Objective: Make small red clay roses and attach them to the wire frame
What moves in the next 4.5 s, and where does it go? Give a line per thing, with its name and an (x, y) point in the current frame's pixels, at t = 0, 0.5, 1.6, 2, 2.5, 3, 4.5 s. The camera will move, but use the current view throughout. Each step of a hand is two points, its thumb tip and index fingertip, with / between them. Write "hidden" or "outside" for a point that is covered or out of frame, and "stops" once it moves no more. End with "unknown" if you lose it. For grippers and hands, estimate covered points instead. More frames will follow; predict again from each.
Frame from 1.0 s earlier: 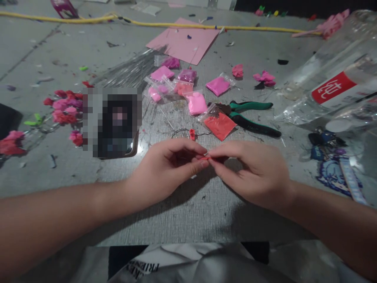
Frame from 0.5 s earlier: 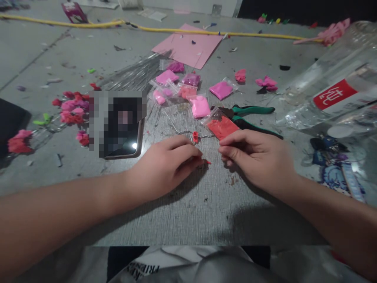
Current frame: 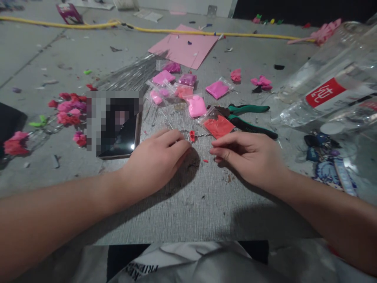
small red clay rosebud: (206, 161) hidden hidden hidden hidden hidden (222, 166)
red clay petal: hidden (207, 165) (204, 179) (226, 142) (260, 169) (263, 155) (226, 168)
left hand: (187, 153)/(189, 152) (210, 166)/(202, 169) (204, 181)/(196, 181) (199, 167)/(204, 161) (196, 165)/(200, 168) (201, 160)/(203, 163) (218, 162)/(222, 169)
right hand: (213, 150)/(211, 148) (213, 172)/(206, 174) (201, 180)/(203, 171) (222, 144)/(215, 148) (253, 170)/(231, 173) (260, 152)/(236, 173) (224, 162)/(219, 197)

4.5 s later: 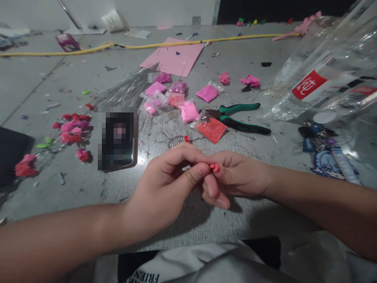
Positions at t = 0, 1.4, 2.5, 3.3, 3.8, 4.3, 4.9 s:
small red clay rosebud: (212, 167) (211, 161) (206, 183) (201, 182) stops
small lump of red clay: hidden hidden hidden (182, 154) (199, 159) (200, 166) hidden
left hand: (209, 164)/(212, 170) (210, 167)/(214, 164) (197, 179)/(210, 182) (177, 160)/(179, 157) (200, 165)/(199, 161) (202, 169)/(200, 170) (191, 160)/(199, 161)
right hand: (213, 163)/(213, 197) (207, 162)/(206, 188) (214, 136)/(215, 150) (205, 148)/(212, 157) (205, 164)/(200, 164) (204, 172)/(206, 175) (210, 147)/(213, 156)

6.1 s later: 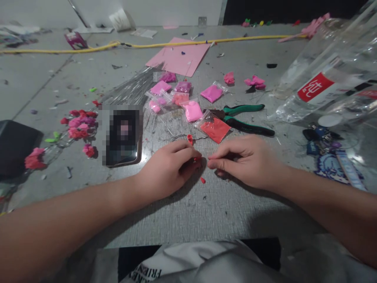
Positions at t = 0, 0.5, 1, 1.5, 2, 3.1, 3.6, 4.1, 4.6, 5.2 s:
small red clay rosebud: (203, 181) hidden hidden hidden hidden hidden (198, 155) (211, 168) (214, 171) (212, 168)
red clay petal: hidden hidden (208, 167) hidden hidden (220, 144) (225, 148) (218, 168) (218, 172) hidden
left hand: (199, 163)/(201, 158) (201, 166)/(203, 163) (204, 164)/(202, 173) (201, 167)/(198, 177) (202, 184)/(196, 190) (201, 184)/(211, 179) (202, 161)/(201, 158) (214, 173)/(216, 165) (215, 177)/(220, 172) (211, 174)/(218, 167)
right hand: (207, 162)/(211, 165) (208, 162)/(211, 164) (212, 171)/(204, 169) (209, 174)/(198, 171) (208, 180)/(203, 181) (216, 141)/(211, 159) (224, 149)/(222, 170) (214, 169)/(214, 183) (213, 171)/(214, 186) (212, 167)/(214, 182)

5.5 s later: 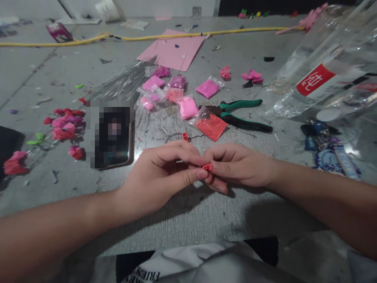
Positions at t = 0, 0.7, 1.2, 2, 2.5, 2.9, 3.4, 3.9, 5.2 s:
small red clay rosebud: (207, 167) (206, 169) (205, 170) (202, 179) (200, 183) stops
small lump of red clay: (194, 158) (194, 158) (194, 158) (194, 158) (195, 157) (198, 156) (203, 162) (196, 154) hidden
left hand: (207, 173)/(211, 169) (207, 176)/(215, 168) (210, 180)/(210, 173) (202, 184)/(208, 186) (193, 165)/(195, 157) (198, 162)/(201, 156) (199, 168)/(203, 164) (193, 159)/(197, 155) (200, 163)/(201, 169)
right hand: (207, 166)/(210, 181) (202, 167)/(209, 180) (203, 173)/(210, 181) (213, 138)/(218, 149) (207, 147)/(212, 155) (204, 159)/(199, 157) (207, 166)/(209, 170) (211, 137)/(210, 142) (202, 167)/(195, 168)

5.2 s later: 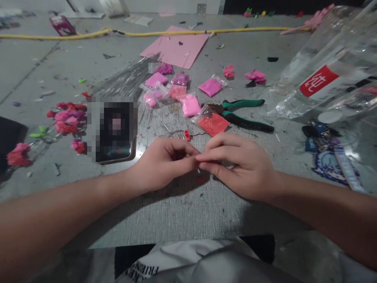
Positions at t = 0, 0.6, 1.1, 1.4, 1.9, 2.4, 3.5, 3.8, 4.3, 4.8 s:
small red clay rosebud: (200, 180) (200, 180) (200, 180) (200, 180) (198, 170) (195, 157) (197, 156) (197, 161) (199, 162) (201, 163)
red clay petal: hidden (198, 158) (198, 160) (206, 152) (213, 144) (214, 156) (211, 191) (209, 185) (211, 187) (206, 170)
left hand: (201, 160)/(202, 166) (201, 161)/(198, 170) (198, 164)/(193, 172) (199, 161)/(198, 167) (200, 183)/(205, 182) (197, 162)/(199, 158) (198, 159)/(202, 157) (197, 161)/(198, 159) (199, 165)/(198, 167) (201, 165)/(202, 166)
right hand: (203, 164)/(197, 165) (203, 162)/(197, 164) (196, 168)/(199, 160) (201, 157)/(205, 152) (209, 143)/(211, 145) (208, 157)/(208, 156) (214, 192)/(200, 181) (212, 187)/(198, 176) (213, 187)/(199, 185) (206, 174)/(204, 174)

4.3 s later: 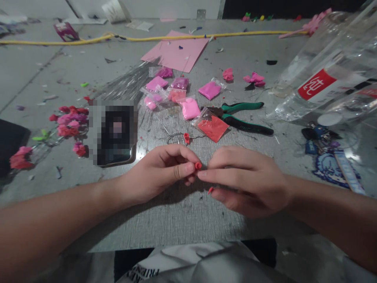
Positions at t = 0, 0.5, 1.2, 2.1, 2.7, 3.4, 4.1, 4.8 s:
small red clay rosebud: (199, 166) (200, 167) (197, 157) (192, 151) (193, 153) (194, 153) (194, 153) (199, 161)
red clay petal: (210, 190) (206, 173) (196, 186) hidden hidden (207, 162) (205, 162) (204, 165)
left hand: (198, 168)/(197, 171) (201, 169)/(201, 170) (196, 160)/(196, 160) (193, 155)/(192, 157) (193, 156)/(193, 159) (195, 156)/(194, 159) (195, 156)/(194, 158) (200, 164)/(201, 164)
right hand: (212, 191)/(198, 189) (205, 177)/(203, 177) (208, 165)/(205, 168) (203, 197)/(202, 200) (204, 168)/(200, 161) (207, 166)/(206, 161) (203, 165)/(204, 160) (206, 168)/(207, 167)

